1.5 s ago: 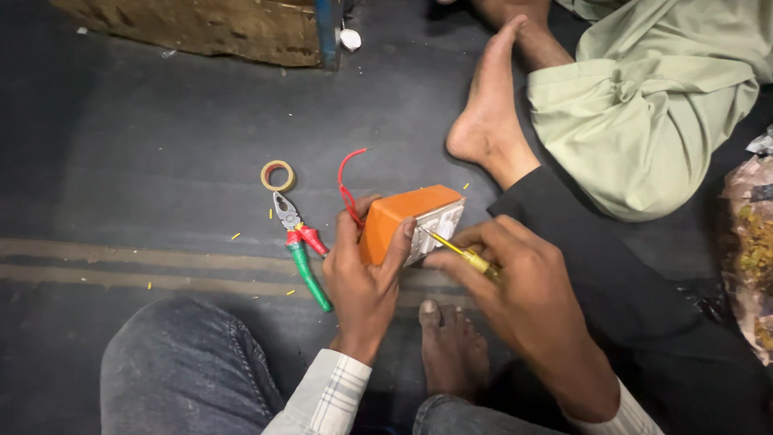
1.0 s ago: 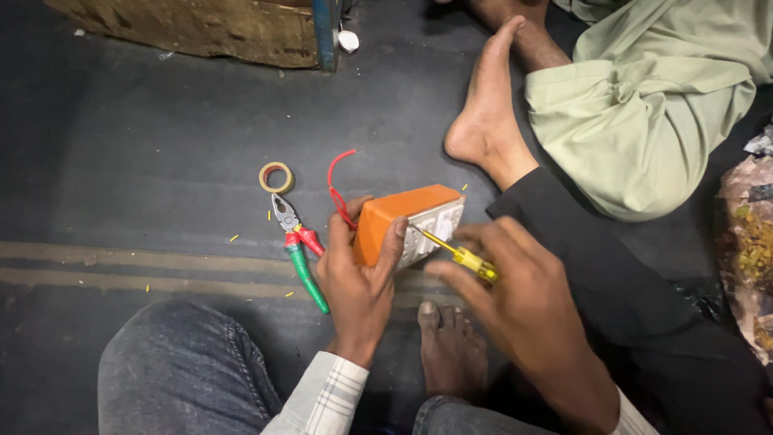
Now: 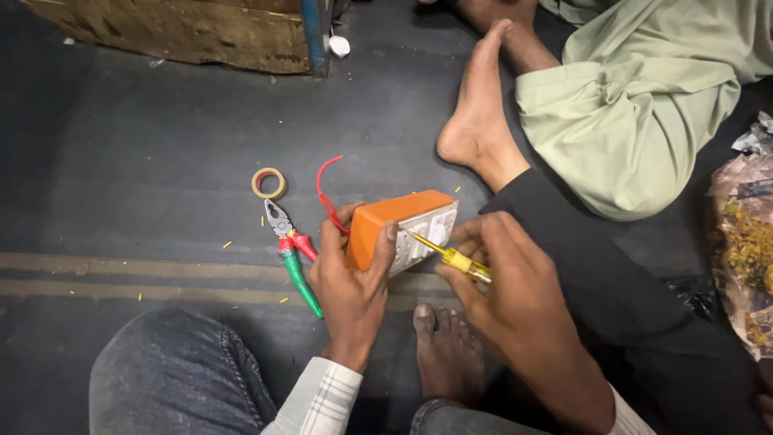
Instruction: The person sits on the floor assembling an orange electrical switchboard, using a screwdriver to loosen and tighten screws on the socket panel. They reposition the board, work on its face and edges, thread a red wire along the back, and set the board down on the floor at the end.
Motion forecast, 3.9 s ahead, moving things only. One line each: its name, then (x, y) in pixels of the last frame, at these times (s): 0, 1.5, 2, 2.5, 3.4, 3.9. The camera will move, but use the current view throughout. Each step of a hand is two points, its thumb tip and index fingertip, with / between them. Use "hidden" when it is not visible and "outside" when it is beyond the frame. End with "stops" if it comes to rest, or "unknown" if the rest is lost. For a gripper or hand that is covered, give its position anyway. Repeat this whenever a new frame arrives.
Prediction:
yellow screwdriver: (454, 257) (434, 254) (432, 246) (430, 250) (448, 268) (410, 263)
left hand: (391, 225)/(361, 208) (395, 235)/(366, 213) (396, 233)/(367, 213) (392, 238)/(366, 216) (389, 242)/(363, 223) (376, 250)/(341, 228)
right hand: (440, 266)/(458, 239) (436, 256)/(445, 254) (446, 253)/(459, 257) (443, 254)/(455, 267) (436, 273)/(454, 259) (424, 272)/(430, 287)

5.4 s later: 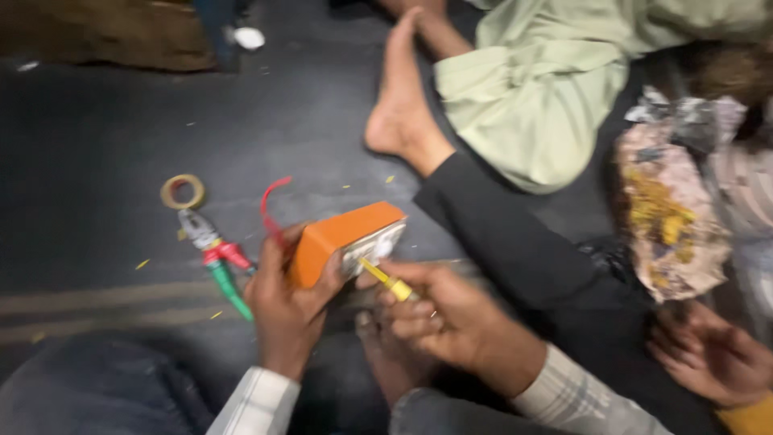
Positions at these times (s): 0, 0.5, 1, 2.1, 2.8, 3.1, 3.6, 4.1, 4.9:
orange switchboard with white socket panel: (348, 243) (246, 205) (263, 205) (325, 235) stops
yellow screwdriver: (394, 285) (318, 308) (307, 319) (417, 232) (407, 233) (394, 235) (388, 238) stops
left hand: (336, 252)/(302, 228) (145, 215)/(158, 208) (171, 207)/(180, 202) (359, 238)/(346, 194) (355, 245)/(344, 201) (356, 246)/(346, 203) (359, 247)/(343, 203) (363, 244)/(345, 199) (360, 244)/(333, 199)
right hand: (392, 265)/(375, 286) (309, 323)/(303, 305) (317, 328)/(298, 318) (388, 240)/(389, 235) (383, 241)/(383, 233) (378, 243)/(375, 231) (378, 242)/(374, 231) (373, 241)/(375, 232) (373, 239)/(381, 231)

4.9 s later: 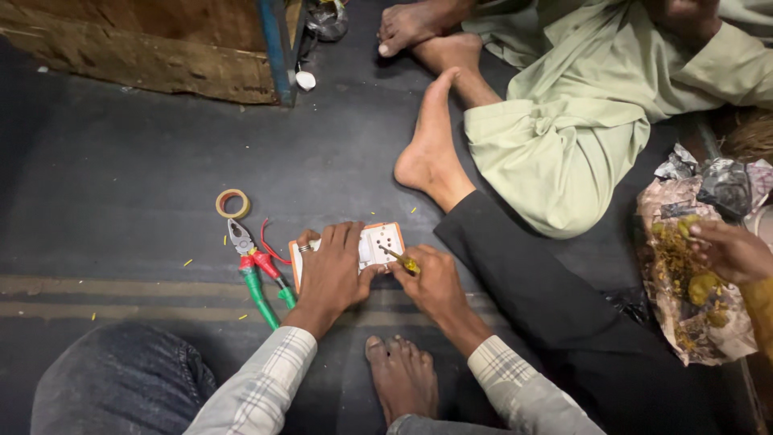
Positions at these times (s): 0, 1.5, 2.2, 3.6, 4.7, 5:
yellow screwdriver: (405, 261) (406, 262) (428, 264) (413, 259) (405, 264) (402, 264)
right hand: (392, 266)/(401, 260) (393, 267)/(398, 257) (431, 273)/(429, 259) (425, 258)/(406, 238) (414, 256)/(426, 251) (410, 254)/(397, 243)

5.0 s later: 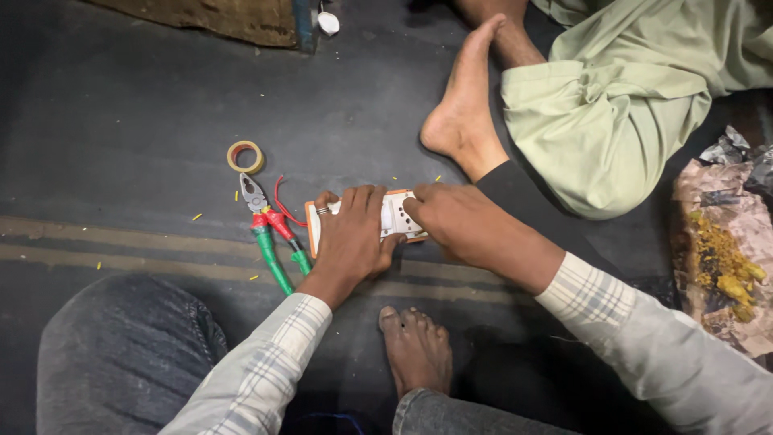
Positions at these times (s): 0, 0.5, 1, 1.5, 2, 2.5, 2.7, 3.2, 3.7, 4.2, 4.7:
right hand: (430, 226)/(417, 213) (429, 226)/(434, 220) (441, 230)/(450, 228) (431, 236)/(446, 231) (440, 231)/(436, 223) (436, 230)/(426, 220) (423, 231)/(437, 225) (423, 233)/(438, 224) (431, 229)/(437, 222) (429, 226)/(437, 217) (434, 228)/(442, 223)

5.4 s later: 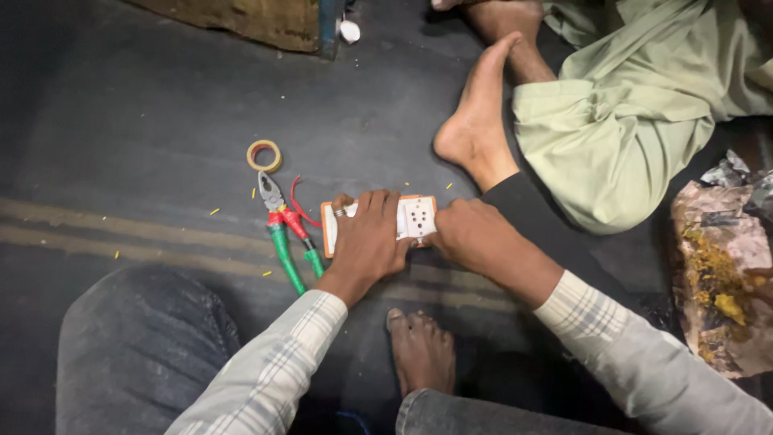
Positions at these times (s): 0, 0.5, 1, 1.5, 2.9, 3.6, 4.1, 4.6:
right hand: (430, 243)/(452, 234) (429, 239)/(446, 235) (434, 234)/(439, 228) (447, 242)/(442, 227) (427, 237)/(447, 235) (451, 243)/(444, 234) stops

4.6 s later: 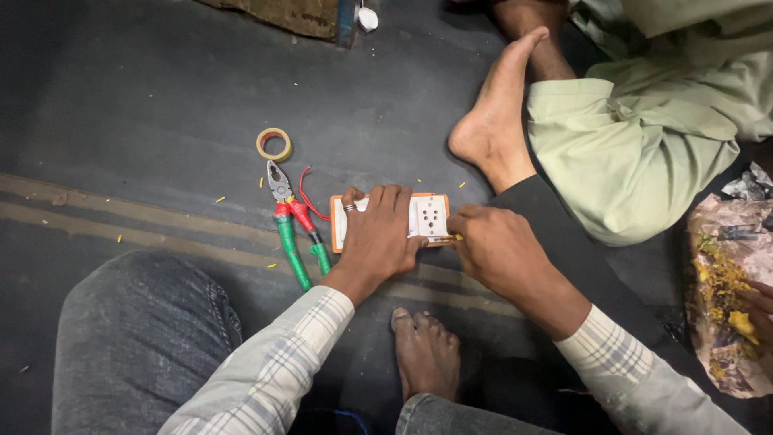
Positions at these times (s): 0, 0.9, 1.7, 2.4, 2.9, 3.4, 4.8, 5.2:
right hand: (458, 244)/(455, 235) (455, 243)/(454, 236) (457, 244)/(452, 237) (446, 234)/(468, 227) (452, 237)/(452, 230) (443, 227)/(462, 228) (450, 248)/(455, 236) (448, 247)/(455, 234)

